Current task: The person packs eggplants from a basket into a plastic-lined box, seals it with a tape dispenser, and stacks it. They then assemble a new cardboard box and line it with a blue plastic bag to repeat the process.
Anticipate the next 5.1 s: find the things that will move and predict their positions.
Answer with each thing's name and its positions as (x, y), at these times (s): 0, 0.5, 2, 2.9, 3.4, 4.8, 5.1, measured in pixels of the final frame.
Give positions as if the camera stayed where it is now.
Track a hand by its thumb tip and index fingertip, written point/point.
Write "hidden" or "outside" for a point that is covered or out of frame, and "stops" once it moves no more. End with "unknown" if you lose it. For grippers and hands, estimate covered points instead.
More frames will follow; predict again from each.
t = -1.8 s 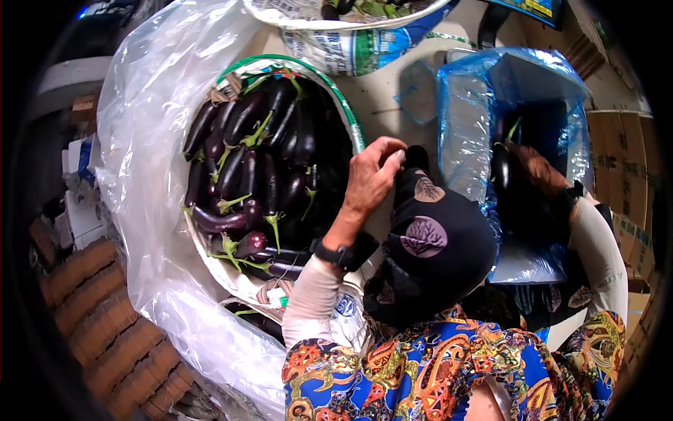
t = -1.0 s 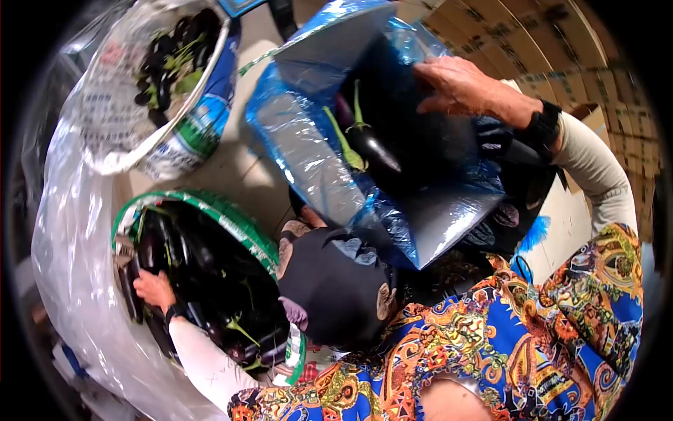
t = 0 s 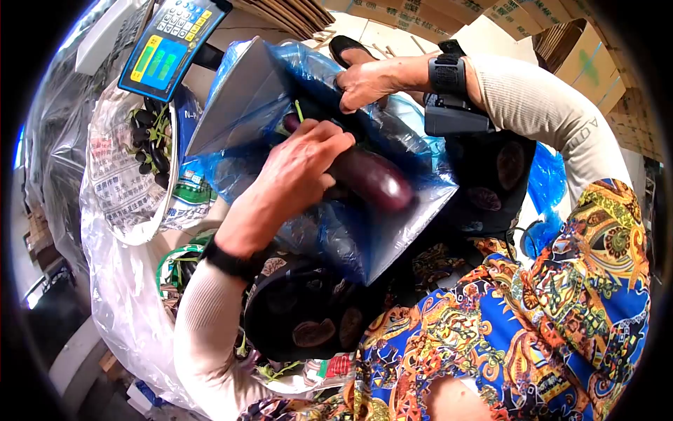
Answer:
long purple eggplant: (363, 174) (348, 149) (327, 161) (326, 159) (327, 157) (164, 257) (210, 294)
left hand: (329, 179)/(349, 143) (339, 158)/(339, 124) (320, 142)/(315, 133) (291, 143)/(290, 141) (310, 125)/(303, 130) (123, 297)/(100, 264) (169, 304)/(151, 287)
right hand: (345, 107)/(346, 99) (341, 116)/(348, 114) (329, 135)/(323, 130) (363, 150)/(358, 143) (367, 147)/(360, 143) (322, 170)/(315, 137) (311, 143)/(315, 121)

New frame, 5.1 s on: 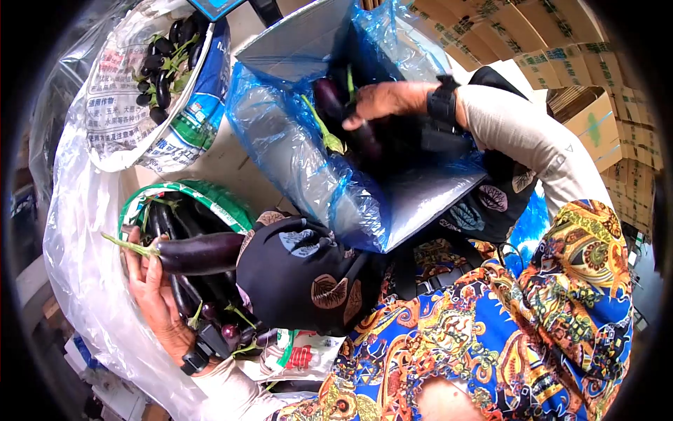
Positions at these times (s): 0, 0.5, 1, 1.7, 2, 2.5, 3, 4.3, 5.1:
long purple eggplant: (200, 254) (210, 239) (214, 233) (201, 270) (182, 302) (183, 257) stops
curved dark eggplant: hidden hidden hidden (184, 237) (184, 237) (184, 237) (194, 252) (204, 241) (204, 241)
glossy dark purple eggplant: hidden hidden hidden hidden (199, 291) hidden hidden (162, 325) (359, 217)
left hand: (152, 254)/(133, 229) (170, 227)/(158, 206) (175, 213)/(169, 198) (157, 272)/(156, 261) (146, 297)/(142, 294) (178, 236)/(160, 238) (196, 259)/(196, 247) (172, 321)/(139, 315) (311, 146)/(300, 136)
right hand: (348, 132)/(353, 113) (335, 135)/(349, 123) (341, 144)/(348, 127) (350, 138)/(372, 124) (371, 123)/(376, 109) (366, 133)/(355, 119) (360, 127)/(350, 117) (329, 130)/(325, 119) (387, 171)/(368, 148)

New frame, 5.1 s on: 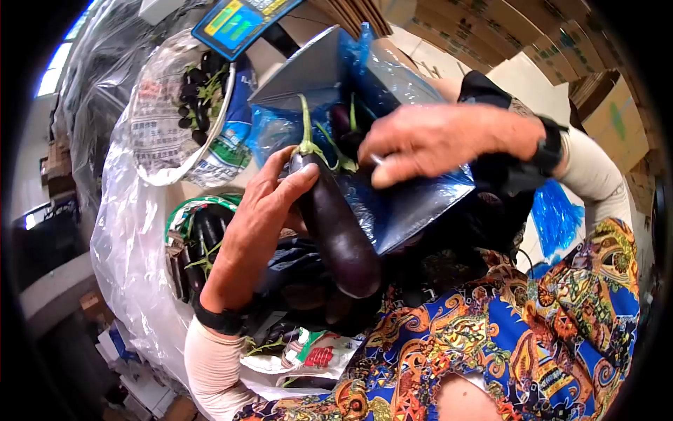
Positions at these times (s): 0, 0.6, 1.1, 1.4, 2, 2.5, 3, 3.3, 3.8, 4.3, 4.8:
long purple eggplant: (223, 259) (223, 259) (223, 259) (223, 259) (223, 259) (230, 249) (211, 277) (195, 257) (228, 164) (268, 142) (330, 99)
glossy dark purple eggplant: (336, 226) (389, 152) (385, 154) (376, 155) (376, 155) (376, 155) (376, 155) hidden hidden hidden hidden
left hand: (308, 165)/(308, 155) (380, 122)/(361, 116) (393, 151)/(375, 115) (386, 141)/(374, 116) (247, 310)/(247, 301) (249, 249)/(248, 254) (230, 281)/(226, 267) (226, 262)/(195, 248) (229, 187)/(196, 137) (278, 198)/(233, 97) (247, 201)/(248, 183)
right hand: (383, 183)/(372, 162) (402, 114)/(396, 90) (404, 118)/(402, 92) (411, 107)/(402, 85) (387, 161)/(357, 145) (374, 130)/(369, 115) (365, 63)/(368, 52) (304, 126)/(316, 127) (316, 192)/(252, 125) (341, 144)/(304, 86) (350, 121)/(376, 111)

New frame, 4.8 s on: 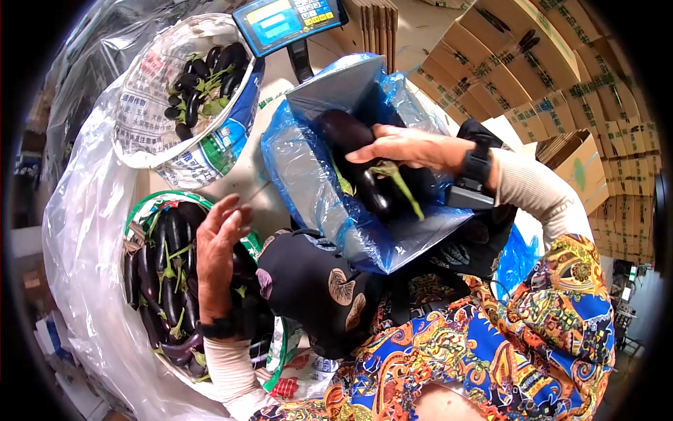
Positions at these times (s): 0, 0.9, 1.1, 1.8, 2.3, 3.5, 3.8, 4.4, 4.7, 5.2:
long purple eggplant: (349, 134) (326, 147) (326, 149) (329, 156) (331, 161) stops
long blackish eggplant: hidden (192, 296) (197, 292) (175, 235) (362, 155) (355, 148) stops
slender purple eggplant: (161, 314) (161, 314) (161, 314) (161, 314) (161, 314) (161, 314) (161, 314) (175, 290) (153, 304) (401, 123)
left hand: (237, 214)/(237, 198) (214, 297)/(204, 292) (216, 302)/(195, 295) (154, 263)/(164, 224) (247, 197)/(250, 179) (244, 260)/(244, 249) (179, 286)/(173, 283) (182, 309)/(164, 304) (162, 305)/(148, 301) (371, 129)/(388, 92)
right hand: (358, 158)/(373, 155) (342, 169)/(344, 148) (340, 171)/(341, 149) (315, 145)/(313, 140) (358, 157)/(373, 153) (349, 150)/(358, 126) (361, 155)/(365, 136) (404, 121)/(405, 112) (408, 116)/(410, 100) (394, 120)/(406, 109)

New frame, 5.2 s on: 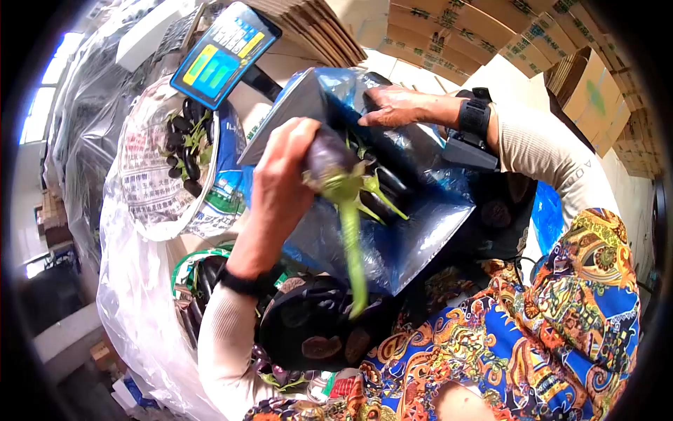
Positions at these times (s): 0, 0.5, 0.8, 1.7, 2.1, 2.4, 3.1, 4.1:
slender purple eggplant: (331, 161) (358, 150) (336, 148) stops
left hand: (324, 161)/(318, 122) (376, 188)/(363, 144) (393, 197)/(386, 163) (376, 214)/(375, 198) (212, 260)/(213, 244) (278, 325)/(275, 315) (286, 364)/(261, 358) (255, 343)/(252, 338)
right hand: (361, 123)/(374, 101) (368, 140)/(368, 112) (370, 88)/(374, 73) (351, 115)/(347, 106) (348, 143)/(347, 132) (370, 223)/(368, 206) (373, 210)/(370, 198) (367, 183)/(373, 177)

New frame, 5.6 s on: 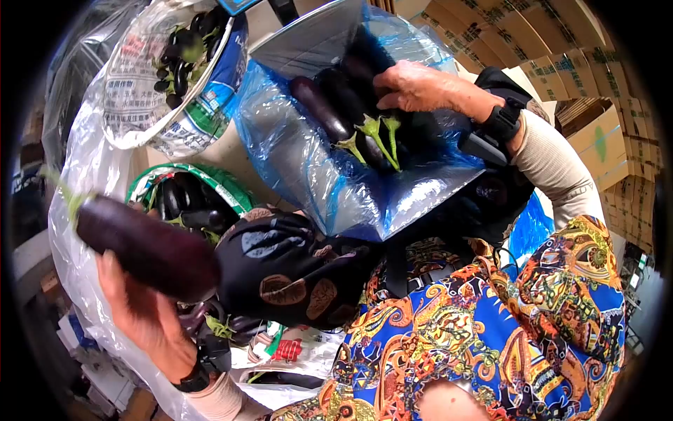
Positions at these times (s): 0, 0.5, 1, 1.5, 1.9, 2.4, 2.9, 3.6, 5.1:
plump reddish-purple eggplant: (147, 246) (330, 143) (372, 155) (352, 162) (349, 162) (352, 163) (402, 129) (392, 132) (412, 157)
left hand: (106, 258)/(109, 221) (335, 117)/(299, 82) (282, 114)/(267, 95) (297, 116)/(253, 110) (296, 107)/(253, 106) (294, 108)/(258, 103) (295, 110)/(262, 105) (281, 100)/(252, 104) (312, 105)/(327, 98)
right hand: (382, 103)/(385, 94) (366, 143)/(364, 147) (353, 132)/(359, 132) (336, 166)/(339, 124) (321, 144)/(331, 129) (322, 136)/(330, 131) (370, 100)/(367, 93) (364, 82)/(362, 76) (376, 101)/(364, 95)

